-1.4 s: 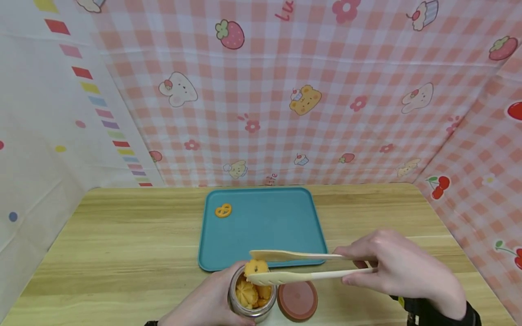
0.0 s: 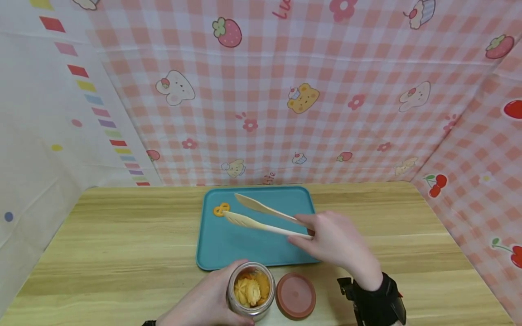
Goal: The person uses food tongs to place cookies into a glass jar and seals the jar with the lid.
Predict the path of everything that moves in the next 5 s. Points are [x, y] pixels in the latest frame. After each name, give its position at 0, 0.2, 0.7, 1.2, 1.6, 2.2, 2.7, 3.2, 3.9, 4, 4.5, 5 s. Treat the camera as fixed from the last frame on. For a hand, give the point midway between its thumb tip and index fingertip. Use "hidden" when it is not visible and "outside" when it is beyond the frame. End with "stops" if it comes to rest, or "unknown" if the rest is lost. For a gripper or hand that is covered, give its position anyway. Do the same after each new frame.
cream food tongs: [281, 225] [277, 225] [263, 220] [259, 220] [259, 221] [259, 221] [266, 220] [274, 221] [299, 242] [302, 243] [311, 254] [315, 266]
pretzel-shaped cookie: [221, 210] [221, 210] [221, 210] [221, 210] [221, 210] [223, 210] [228, 210] [230, 211] [238, 234] [241, 235] [245, 253] [247, 272]
right hand: [288, 229] [283, 229] [269, 225] [263, 225] [264, 228] [264, 228] [269, 224] [279, 226] [305, 242] [308, 244] [322, 255] [327, 264]

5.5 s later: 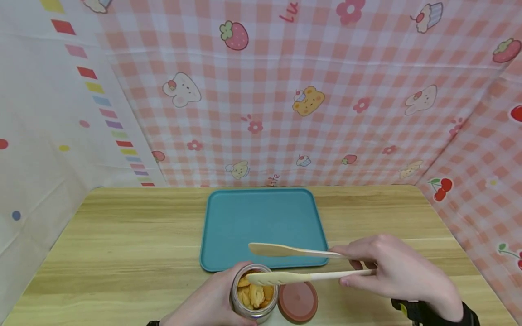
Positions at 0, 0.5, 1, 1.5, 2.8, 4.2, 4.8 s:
cream food tongs: [321, 265] [318, 254] [321, 229] [338, 209] [353, 215] [345, 234] [342, 235]
right hand: [330, 263] [325, 253] [327, 234] [340, 217] [350, 226] [340, 242] [334, 237]

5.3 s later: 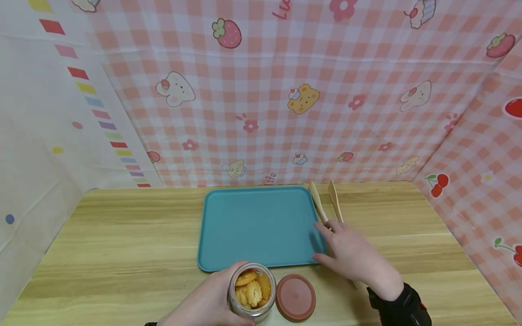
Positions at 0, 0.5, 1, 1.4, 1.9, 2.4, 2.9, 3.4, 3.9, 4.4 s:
round reddish-brown jar lid: [296, 297] [296, 297] [296, 297] [295, 297] [296, 298] [299, 288] [287, 276] [265, 278] [254, 287] [251, 289]
right hand: [310, 236] [286, 265] [275, 292] [275, 300] [278, 300] [284, 283] [271, 267] [249, 273] [239, 281] [237, 286]

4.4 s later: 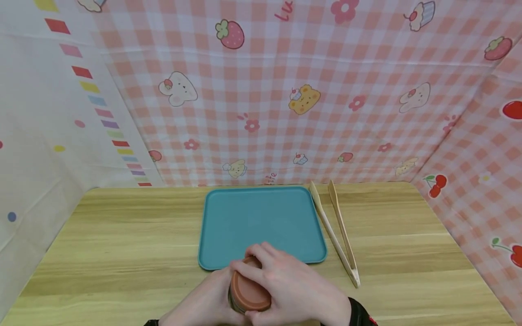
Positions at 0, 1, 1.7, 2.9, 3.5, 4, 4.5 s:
right hand: [238, 283] [236, 286] [235, 273] [238, 283] [238, 278] [240, 288] [239, 286]

